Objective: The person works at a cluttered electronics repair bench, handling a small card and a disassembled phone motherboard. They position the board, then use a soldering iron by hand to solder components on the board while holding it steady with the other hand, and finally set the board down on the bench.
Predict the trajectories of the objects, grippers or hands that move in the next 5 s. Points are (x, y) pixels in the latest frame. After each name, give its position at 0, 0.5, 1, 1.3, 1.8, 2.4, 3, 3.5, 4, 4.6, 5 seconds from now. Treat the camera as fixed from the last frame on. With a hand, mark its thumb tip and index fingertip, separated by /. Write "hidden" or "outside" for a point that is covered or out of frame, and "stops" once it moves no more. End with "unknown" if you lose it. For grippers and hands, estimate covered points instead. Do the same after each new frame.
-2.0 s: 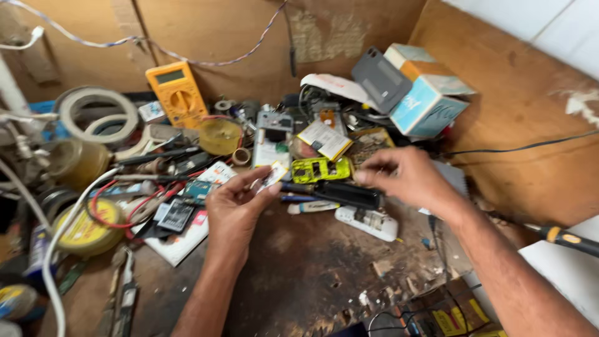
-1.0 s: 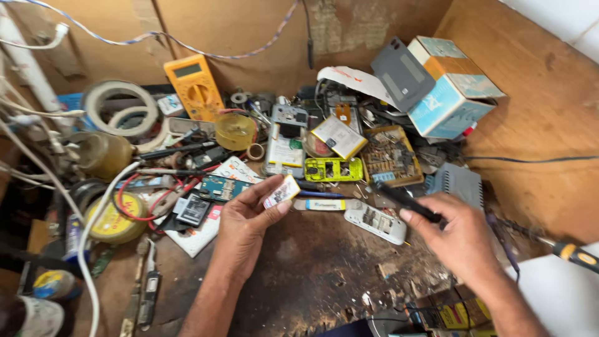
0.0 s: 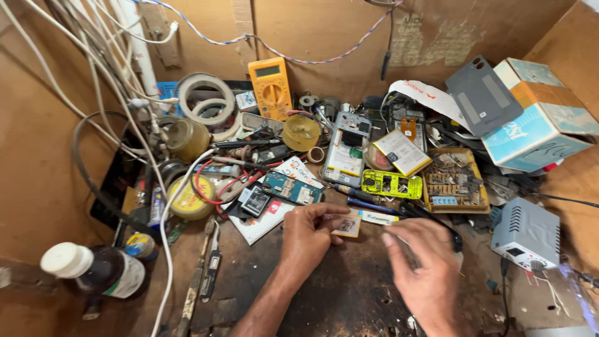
small yellow-edged card box: (344, 226) (339, 221) (339, 219) (340, 210) (330, 214) stops
black phone back cover: (432, 223) (432, 223) (432, 223) (432, 223) (432, 223) (396, 208) (407, 220) (438, 234) (432, 233) (444, 238) (454, 243)
left hand: (340, 220)/(347, 210) (327, 211)/(331, 205) (324, 211)/(332, 200) (326, 209)/(329, 192) (324, 202)/(328, 193) (318, 204)/(321, 194) (318, 205)/(320, 194) (317, 200)/(319, 192) stops
right hand: (389, 237)/(392, 227) (351, 218)/(349, 214) (355, 215)/(352, 213) (356, 213)/(353, 207) (349, 215)/(348, 213) (374, 227)/(380, 206) (410, 235)/(414, 219) (447, 250)/(452, 241) (447, 229)/(456, 227) (415, 210)/(419, 208) (412, 206)/(417, 205)

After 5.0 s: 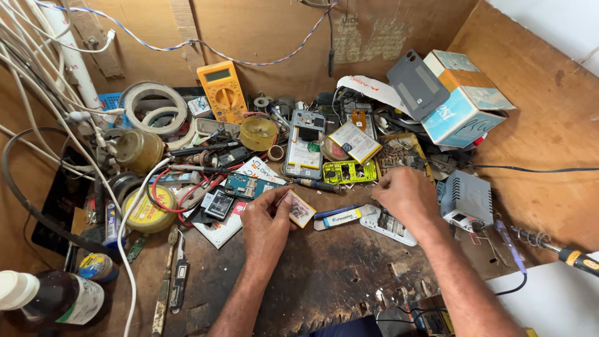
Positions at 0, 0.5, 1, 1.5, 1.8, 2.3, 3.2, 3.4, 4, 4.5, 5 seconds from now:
right hand: (378, 192)/(381, 190) (372, 194)/(375, 195) (369, 187)/(377, 192) (368, 193)/(376, 193) (371, 185)/(377, 187) (371, 187)/(377, 189) (384, 185)/(384, 183) (370, 193)/(374, 193) (377, 186)/(378, 187) (368, 193)/(372, 188) (385, 176)/(382, 172)

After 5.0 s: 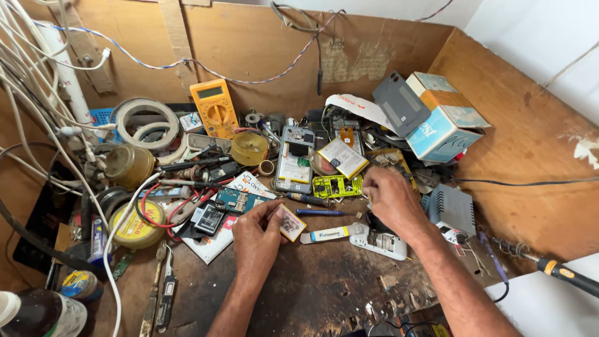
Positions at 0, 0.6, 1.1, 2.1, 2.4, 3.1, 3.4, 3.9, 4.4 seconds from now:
left hand: (281, 209)/(282, 201) (284, 211)/(284, 202) (284, 209)/(285, 207) (287, 211)/(286, 213) (289, 212)/(287, 213) (289, 211)/(287, 212) (292, 209)/(287, 213) (290, 208)/(288, 210) (291, 206)/(289, 196)
right hand: (371, 190)/(369, 186) (325, 204)/(325, 200) (305, 211)/(307, 211) (306, 225)/(301, 219) (305, 229)/(301, 225) (309, 230)/(302, 228) (306, 229)/(299, 226) (317, 234)/(306, 232) (358, 194)/(358, 188)

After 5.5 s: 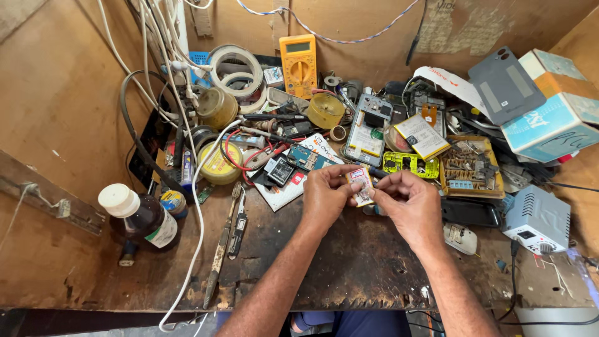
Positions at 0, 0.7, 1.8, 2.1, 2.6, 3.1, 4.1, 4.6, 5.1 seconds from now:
small yellow-edged card box: (360, 186) (361, 189) (351, 173) (344, 165) (361, 175) (362, 191) (583, 139) outside hidden
left hand: (359, 184)/(359, 168) (360, 185)/(360, 172) (349, 169)/(346, 158) (341, 162)/(338, 150) (354, 167)/(352, 161) (365, 178)/(363, 177) (361, 179)/(358, 174) (360, 178)/(360, 173) (353, 167)/(352, 161)
right hand: (371, 191)/(377, 187) (370, 194)/(375, 188) (375, 200)/(378, 198) (357, 206)/(359, 202) (387, 181)/(382, 182) (374, 187)/(374, 189) outside outside outside

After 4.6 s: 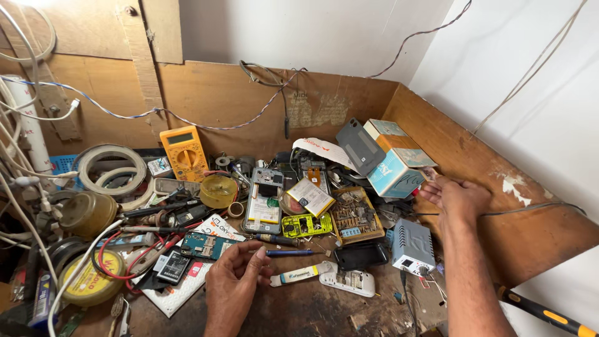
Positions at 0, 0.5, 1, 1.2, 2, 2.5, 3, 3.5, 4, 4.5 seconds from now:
teal phone motherboard: (208, 246) (208, 246) (208, 246) (208, 246) (212, 248) (246, 238) (258, 246) (240, 272) (230, 276) (234, 276)
left hand: (261, 251)/(262, 246) (250, 243)/(249, 237) (259, 273)/(257, 265) (215, 268)/(212, 252) (184, 280)/(177, 261) (193, 296)/(205, 264) (194, 248)/(202, 225) (191, 257)/(183, 231) (216, 301)/(204, 267) (222, 301)/(206, 267)
right hand: (438, 175)/(437, 178) (423, 157)/(429, 161) (352, 211)/(353, 212) (298, 257)/(296, 254) (229, 259)/(228, 226) (257, 251)/(265, 225) (268, 260)/(276, 234) (257, 281)/(253, 253) (249, 282)/(242, 255) (266, 277)/(267, 271)

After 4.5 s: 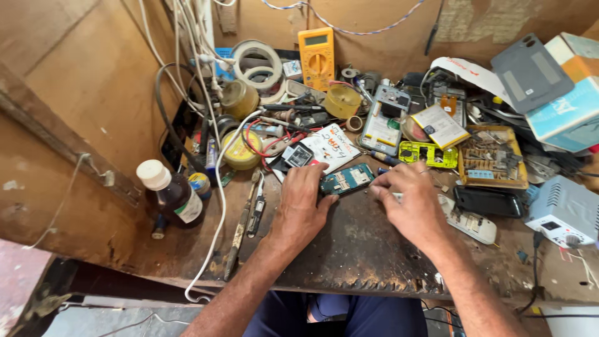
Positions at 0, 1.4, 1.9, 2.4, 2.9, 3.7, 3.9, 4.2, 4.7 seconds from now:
teal phone motherboard: (347, 180) (349, 181) (348, 182) (352, 180) (362, 174) (357, 180) (348, 169) (323, 137) (331, 157)
left hand: (333, 198)/(325, 164) (332, 202)/(318, 163) (321, 189)/(313, 161) (333, 192)/(327, 163) (365, 185)/(352, 160) (356, 195)/(341, 174) (348, 181)/(333, 164) (325, 142)/(328, 128) (347, 138)/(333, 121)
right hand: (375, 190)/(377, 186) (373, 184)/(378, 184) (366, 183)/(370, 173) (402, 172)/(409, 167) (402, 175)/(408, 172) stops

